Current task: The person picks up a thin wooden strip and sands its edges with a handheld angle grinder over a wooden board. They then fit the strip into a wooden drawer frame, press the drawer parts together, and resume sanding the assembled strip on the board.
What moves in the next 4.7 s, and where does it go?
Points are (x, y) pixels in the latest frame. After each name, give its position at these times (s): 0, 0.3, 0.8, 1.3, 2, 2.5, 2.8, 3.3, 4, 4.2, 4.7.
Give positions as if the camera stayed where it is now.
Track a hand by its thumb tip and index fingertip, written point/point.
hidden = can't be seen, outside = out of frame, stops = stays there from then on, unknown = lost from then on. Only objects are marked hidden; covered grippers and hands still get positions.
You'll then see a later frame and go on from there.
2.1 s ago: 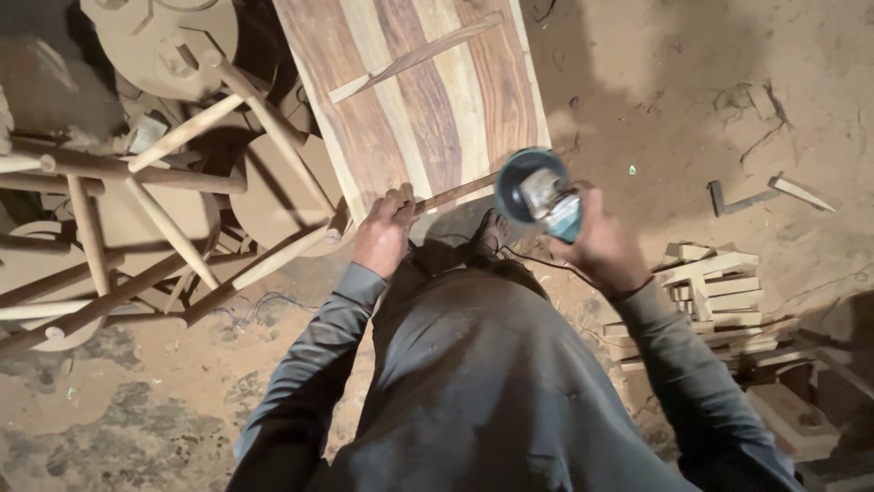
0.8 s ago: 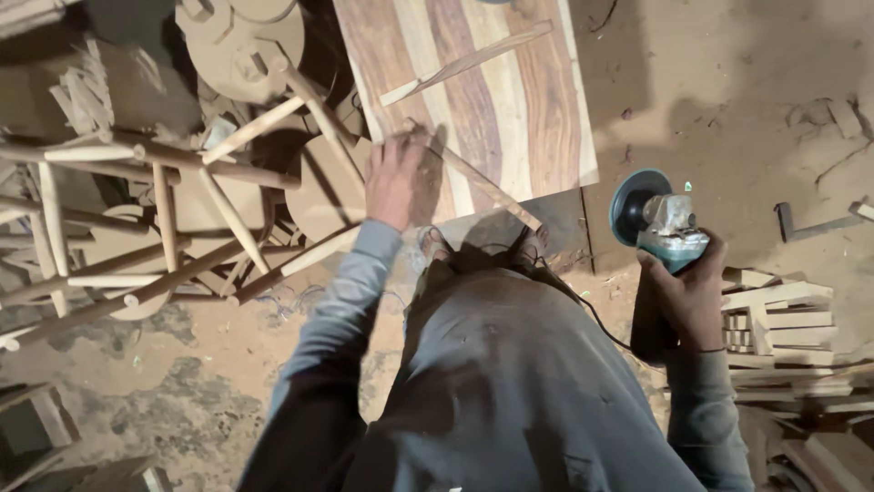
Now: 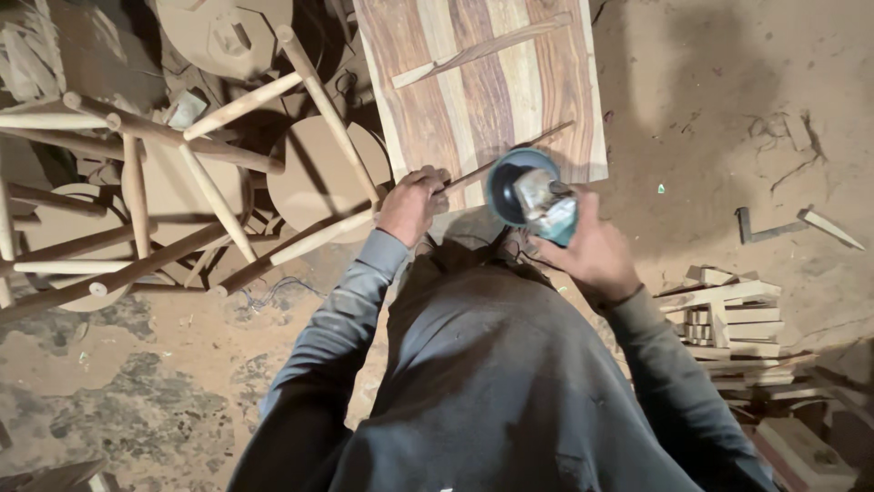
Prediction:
teal angle grinder: (544, 205) (531, 200) (652, 161) (545, 213) (684, 172) (650, 226) (667, 241) (660, 240) (618, 223) (581, 218) (541, 210)
thin brown wooden strip: (494, 161) (492, 162) (501, 166) (502, 179) (503, 133) (493, 96) stops
thin wooden strip with pale end: (481, 51) (481, 51) (481, 51) (481, 51) (481, 51) (484, 49) (513, 112) (510, 164) (519, 166) (521, 166) (514, 173)
left hand: (445, 200)/(449, 181) (438, 198)/(443, 187) (440, 196)/(447, 169) (456, 207)/(459, 208) (450, 172)/(442, 156) (421, 81)/(418, 46) (438, 141)/(439, 147) (431, 198)/(437, 180) (444, 195)/(443, 180) stops
right hand: (531, 239)/(571, 185) (520, 232)/(561, 178) (630, 184)/(673, 141) (538, 244)/(574, 190) (650, 183)/(696, 144) (625, 238)/(672, 211) (639, 254)/(689, 232) (633, 255)/(680, 226) (593, 252)/(641, 209) (564, 252)/(600, 200) (528, 243)/(572, 196)

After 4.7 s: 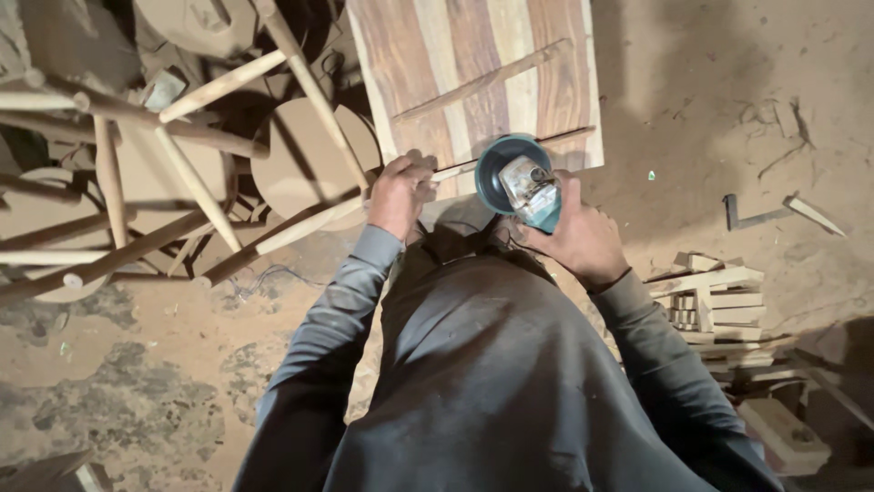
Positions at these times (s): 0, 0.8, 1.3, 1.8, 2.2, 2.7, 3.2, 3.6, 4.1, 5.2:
teal angle grinder: (533, 194) (656, 192) (527, 199) (615, 190) (691, 209) (688, 216) (691, 208) (586, 188) (547, 176) (549, 181)
thin wooden strip with pale end: (505, 156) (509, 151) (507, 153) (509, 159) (513, 158) (481, 173) (493, 136) (496, 146) (487, 152) (487, 158)
left hand: (438, 179)/(437, 168) (441, 188)/(447, 155) (435, 187)/(444, 168) (435, 185)/(450, 164) (515, 171)/(508, 137) (492, 152)/(497, 110) (455, 165)/(450, 144) (419, 188)/(423, 168) (416, 189)/(418, 177) (429, 198)/(431, 185)
right hand: (519, 227)/(563, 179) (631, 215)/(676, 173) (514, 232)/(556, 191) (592, 221)/(634, 170) (660, 215)/(719, 192) (659, 220)/(709, 202) (663, 226)/(710, 202) (573, 221)/(609, 170) (539, 208)/(577, 152) (544, 214)/(580, 157)

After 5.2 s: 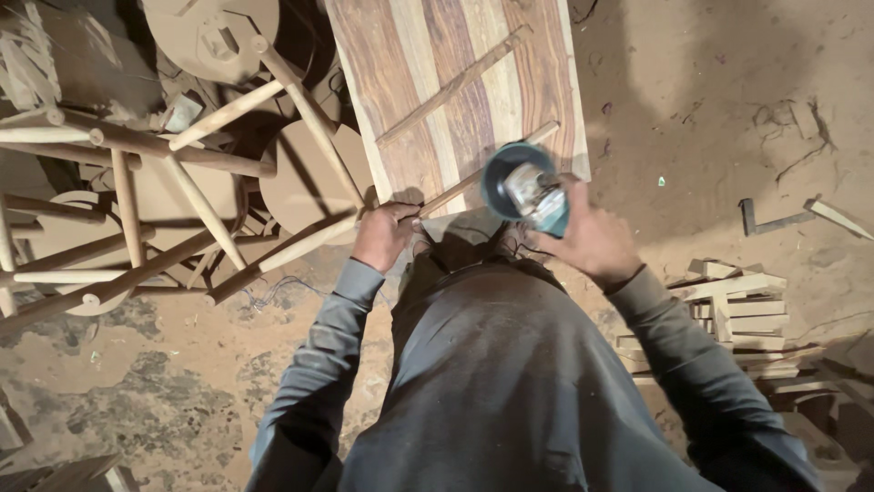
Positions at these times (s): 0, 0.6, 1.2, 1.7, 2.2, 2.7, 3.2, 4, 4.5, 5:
teal angle grinder: (535, 200) (681, 182) (682, 176) (688, 194) (697, 172) (637, 161) (553, 135) (506, 72) (472, 102) hidden
thin brown wooden strip: (453, 86) (453, 86) (453, 86) (453, 86) (453, 86) (458, 84) (439, 93) (356, 226) (338, 397) (320, 470)
thin wooden strip with pale end: (477, 176) (518, 167) (535, 163) (534, 161) (513, 119) (464, 93) (423, 86) (349, 247) (325, 424) (332, 489)
left hand: (420, 218)/(422, 204) (446, 198)/(450, 172) (513, 170)/(523, 152) (513, 173)/(519, 154) (480, 146)/(481, 117) (450, 100)/(442, 71) (422, 121)/(410, 100) (381, 247)/(377, 237) (359, 430)/(355, 413) (340, 484)/(335, 473)
right hand: (530, 233)/(565, 175) (648, 194)/(698, 160) (655, 170)/(678, 144) (672, 193)/(675, 169) (706, 168)/(663, 159) (691, 139)/(603, 126) (599, 101)/(503, 100) (522, 152)/(526, 144) (470, 149)/(477, 116) (293, 408)/(286, 388)

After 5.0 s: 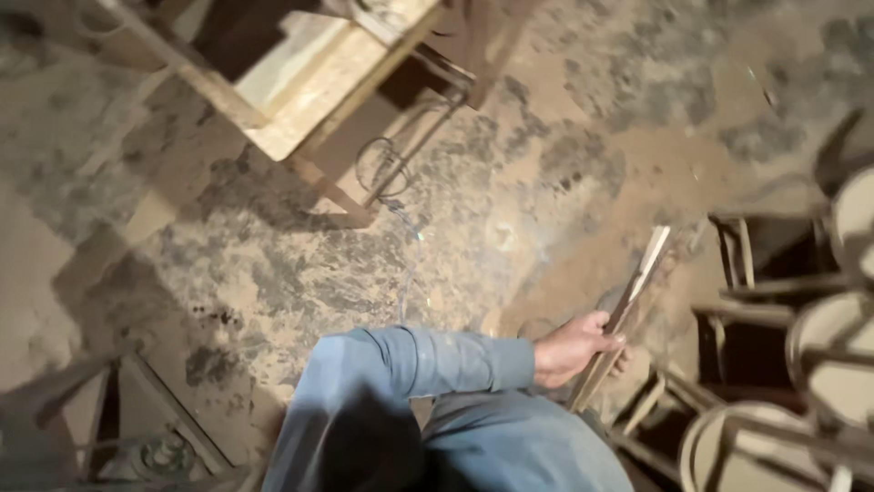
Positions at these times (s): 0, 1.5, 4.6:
thin brown wooden strip: (636, 314) outside hidden
thin wooden strip with pale end: (619, 314) outside hidden
left hand: (622, 336)/(627, 332) outside outside
right hand: (780, 445)/(798, 454) outside outside

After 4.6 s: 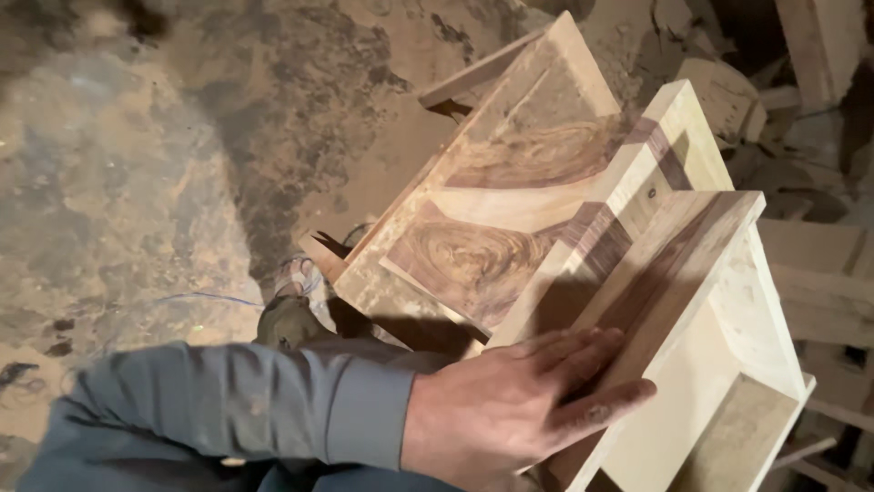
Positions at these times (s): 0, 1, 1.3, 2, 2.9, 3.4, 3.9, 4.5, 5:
thin brown wooden strip: hidden outside outside (658, 458) (638, 460) (647, 458) (637, 447) (635, 462) (629, 435)
wooden drawer: (690, 369) (621, 396) (592, 361) (581, 343) (579, 342) (581, 346) (585, 349) (585, 348) (577, 343)
left hand: (555, 464)/(642, 377) (601, 341)/(618, 254) (574, 286)/(573, 249) (555, 277)/(546, 240) (552, 272)/(548, 235) (557, 275)/(555, 234) (560, 280)/(562, 235) (559, 280)/(557, 241) (546, 269)/(547, 237)
right hand: (702, 478)/(684, 463) (721, 486)/(704, 464) (705, 478)/(709, 456) (664, 456)/(676, 432) (676, 431)/(680, 405) (676, 431)/(692, 397) (664, 421)/(689, 393) (671, 432)/(666, 406) (673, 412)/(683, 378)

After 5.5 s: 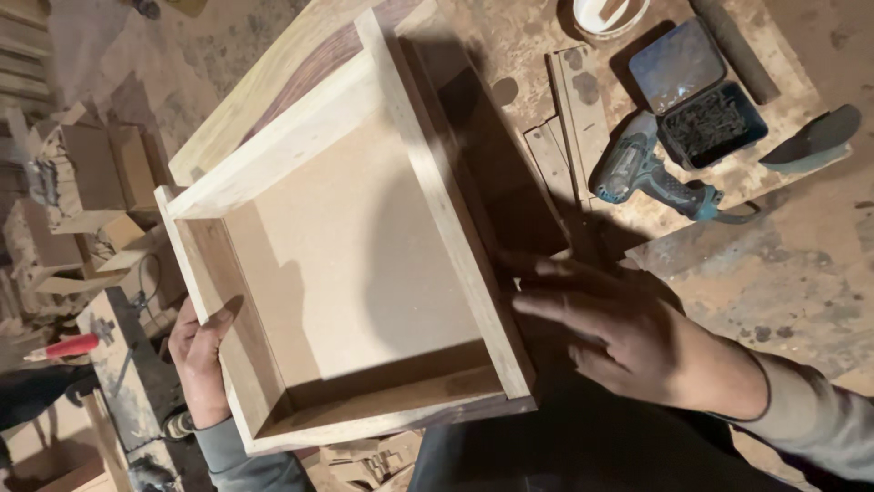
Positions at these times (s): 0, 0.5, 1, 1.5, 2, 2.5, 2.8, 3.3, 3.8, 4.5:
thin brown wooden strip: (472, 225) (468, 215) (478, 198) (473, 207) (473, 194) (467, 191) (465, 195) (461, 204) (466, 204) hidden
wooden drawer: (344, 260) (340, 262) (333, 265) (332, 259) (333, 264) (334, 266) (329, 275) (334, 274) (337, 272) (345, 254)
left hand: (220, 319)/(229, 283) (216, 320)/(221, 283) (220, 313)/(223, 278) (220, 315)/(223, 274) (221, 316)/(229, 282) (219, 318)/(228, 281) (216, 320)/(220, 284) (217, 318)/(223, 277) (220, 314)/(226, 277) (249, 319)/(240, 283)
right hand: (568, 349)/(517, 292) (550, 331)/(512, 277) (510, 257)/(509, 264) (476, 207)/(485, 213) (487, 189)/(487, 189) (451, 148)/(432, 63) (442, 125)/outside (431, 129)/outside (425, 125)/(361, 21) (493, 186)/(458, 154)

